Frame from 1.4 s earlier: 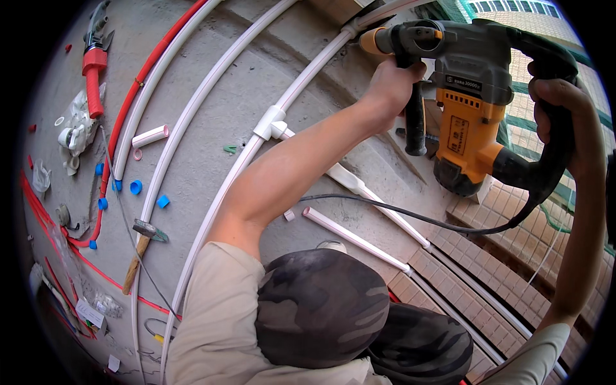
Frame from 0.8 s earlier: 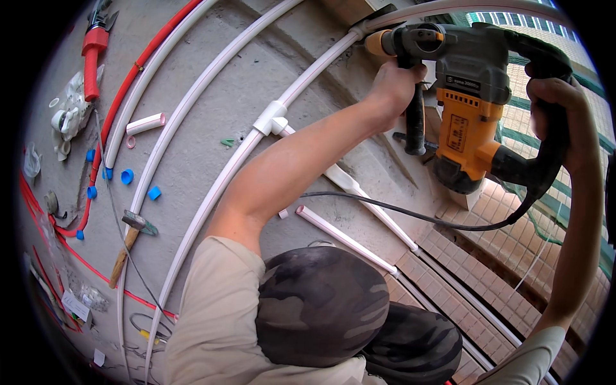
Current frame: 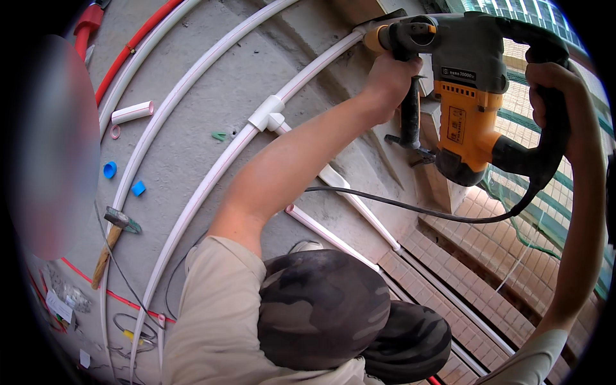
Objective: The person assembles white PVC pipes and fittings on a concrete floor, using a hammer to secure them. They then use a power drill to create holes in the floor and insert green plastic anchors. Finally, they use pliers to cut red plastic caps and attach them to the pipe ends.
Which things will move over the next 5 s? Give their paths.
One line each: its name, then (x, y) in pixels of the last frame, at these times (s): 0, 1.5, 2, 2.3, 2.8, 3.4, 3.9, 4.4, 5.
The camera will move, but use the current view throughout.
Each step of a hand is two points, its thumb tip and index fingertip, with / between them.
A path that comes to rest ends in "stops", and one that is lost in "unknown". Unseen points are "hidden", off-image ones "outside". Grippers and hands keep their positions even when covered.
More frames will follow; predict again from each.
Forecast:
orange and gray power drill: (470, 89) (500, 107) (416, 276) (391, 265) (378, 259) (392, 232) stops
left hand: (420, 60)/(417, 65) (435, 127)/(438, 93) (345, 178)/(341, 156) (327, 79)/(339, 51) (348, 131)/(354, 117) (198, 356)/(170, 328) (133, 336)/(113, 317) (107, 266)/(99, 249) (79, 336)/(75, 335)
right hand: (535, 67)/(534, 82) (574, 121)/(567, 116) (437, 306)/(441, 294) (407, 291)/(408, 287) (394, 292)/(393, 295) (358, 60)/(353, 42) (352, 68)/(345, 62) (271, 208)/(264, 209) (180, 267)/(169, 246)

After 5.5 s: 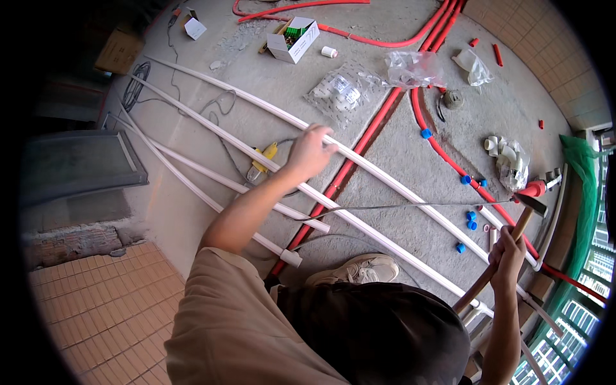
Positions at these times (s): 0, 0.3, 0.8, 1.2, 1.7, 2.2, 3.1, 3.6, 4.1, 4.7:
wooden-handled hammer: (508, 245) (493, 312) (465, 319) (439, 325) (403, 329) (415, 331) (415, 331) (415, 331) (415, 331) (425, 339)
small white cardboard box: (293, 39) (293, 39) (305, 63) (297, 80) (336, 96) stops
block of green plastic anchors: hidden hidden (306, 63) (301, 69) (335, 43) (478, 339) (436, 315) (408, 302) (417, 305) (417, 305)
single green plastic anchor: hidden hidden hidden hidden hidden hidden hidden hidden (437, 301) (499, 293)
left hand: (335, 146)/(330, 131) (304, 69)/(297, 48) (306, 76)/(307, 72) (300, 73)/(295, 63) (349, 57)/(344, 47) (470, 348)/(474, 339) (433, 313)/(438, 308) (404, 299)/(411, 296) (433, 301)/(436, 299) (496, 295)/(499, 294)
right hand: (506, 229)/(506, 235) (486, 321)/(491, 323) (447, 384)/outside (424, 383)/outside (401, 347)/(413, 337) (473, 346)/(478, 330) (440, 315)/(439, 306) (431, 312)/(429, 308) (437, 320)/(441, 315) (423, 348)/(428, 346)

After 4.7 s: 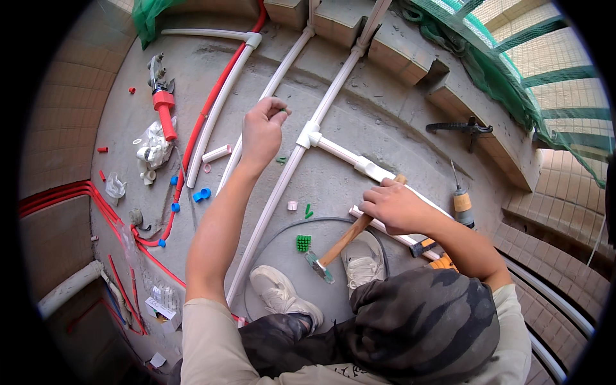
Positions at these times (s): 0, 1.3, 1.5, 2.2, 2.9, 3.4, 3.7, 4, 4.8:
wooden-handled hammer: (352, 232) (387, 79) (381, 79) (369, 71) (407, 121) (395, 131) (388, 135) (392, 139) (387, 162)
single green plastic anchor: (287, 109) (342, 63) (347, 64) hidden hidden hidden hidden hidden hidden
white PVC pipe assembly with tee fitting: (309, 136) (309, 136) (309, 136) (309, 136) (309, 136) (309, 136) (314, 141) (305, 154) (302, 157)
left hand: (288, 116)/(290, 106) (342, 64)/(343, 55) (347, 89)/(343, 71) (345, 99)/(341, 78) (308, 198)/(309, 194) (323, 156)/(326, 151) (336, 108)/(340, 103) (326, 121)/(330, 117) (326, 125)/(328, 121)
right hand: (378, 220)/(375, 213) (398, 130)/(404, 119) (395, 122)/(400, 111) (385, 114)/(391, 100) (405, 166)/(407, 153) (393, 165)/(390, 163) (386, 170)/(385, 170) (391, 177)/(391, 171) (369, 81)/(371, 71)

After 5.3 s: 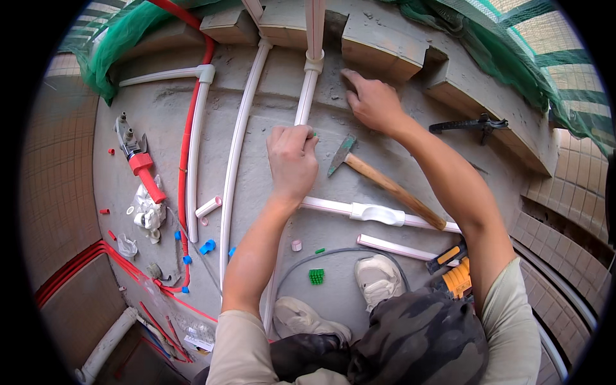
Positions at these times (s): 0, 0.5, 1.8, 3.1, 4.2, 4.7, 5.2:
orange and gray power drill: (458, 275) (458, 275) (496, 268) (432, 76) (427, 44) (545, 312) (495, 276)
single green plastic anchor: (314, 136) (315, 125) (315, 258) stops
left hand: (313, 141)/(314, 136) (313, 128)/(311, 123) (429, 251)/(428, 229) (394, 67)/(393, 63) (390, 49)/(395, 48) (406, 265)/(412, 228) (314, 244)/(314, 236)
right hand: (353, 94)/(347, 76) (350, 84)/(346, 80) (517, 296)/(516, 290) outside/(473, 7) outside unknown

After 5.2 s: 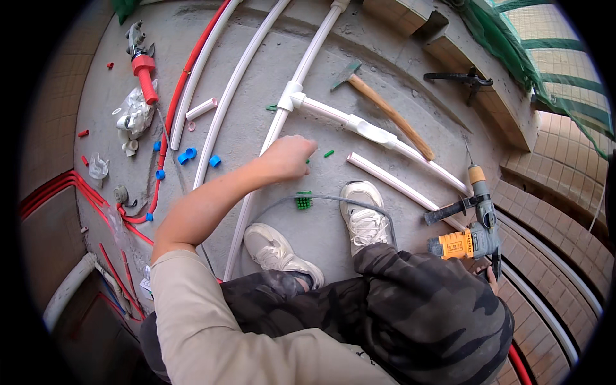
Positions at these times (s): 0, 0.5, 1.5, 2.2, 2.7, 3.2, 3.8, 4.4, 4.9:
orange and gray power drill: (475, 239) (449, 224) stops
wooden-handled hammer: (383, 108) (400, 108) (389, 87) (397, 69) (381, 33) (391, 21) (412, 91) (372, 147) (337, 165)
single green plastic anchor: (308, 162) (347, 77) (353, 13) hidden hidden hidden hidden hidden hidden
white PVC pipe assembly with tee fitting: (291, 96) (291, 96) (291, 96) (291, 96) (291, 96) (299, 98) (296, 103) (302, 82) (303, 80)
left hand: (302, 164)/(303, 157) (339, 84)/(344, 77) (345, 13)/(344, 11) (343, 19)/(347, 17) (342, 13)/(351, 3) (340, 10)/(338, 4) (326, 52)/(319, 33) (335, 46)/(319, 24) (302, 106)/(290, 82)
right hand: (491, 266)/(485, 264) (446, 166)/(451, 156) (398, 108)/(402, 100) (400, 90)/(400, 86) (385, 54)/(388, 44) (386, 44)/(391, 28) (413, 112)/(417, 96) (382, 171)/(386, 151) (346, 185)/(341, 166)

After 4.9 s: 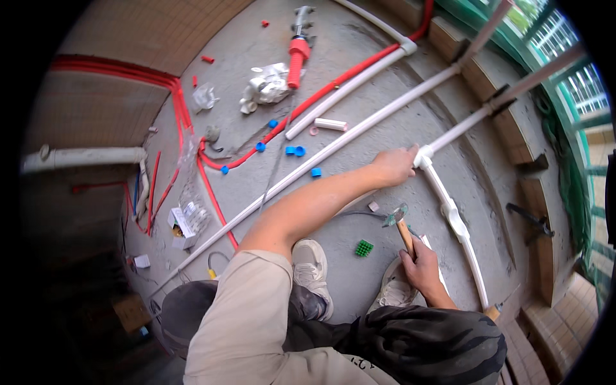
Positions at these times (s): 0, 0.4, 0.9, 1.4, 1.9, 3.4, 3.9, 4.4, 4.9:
wooden-handled hammer: (406, 237) (382, 259) (378, 255) (390, 278) (385, 265) (393, 274) stops
black pipe-cutting pliers: (531, 218) (531, 218) (531, 218) (531, 218) (531, 218) (500, 221) (396, 223) (435, 219) (387, 214)
short red plastic tube: hidden (197, 153) (197, 153) (196, 147) (250, 188) (340, 249) (380, 233) (378, 218) (376, 198)
left hand: (408, 175)/(410, 150) (234, 185)/(233, 177) (220, 175)/(220, 169) (210, 152)/(207, 145) (258, 202)/(258, 189) (342, 255)/(343, 244) (342, 218)/(345, 209) (394, 228)/(400, 210) (375, 202)/(371, 185)
right hand: (403, 256)/(409, 240) (393, 264)/(389, 252) (406, 264)/(404, 255) (411, 290)/(409, 279) (413, 268)/(414, 258) (481, 226)/(485, 212) (388, 251)/(400, 220) (415, 238)/(425, 230) (376, 240)/(394, 208)

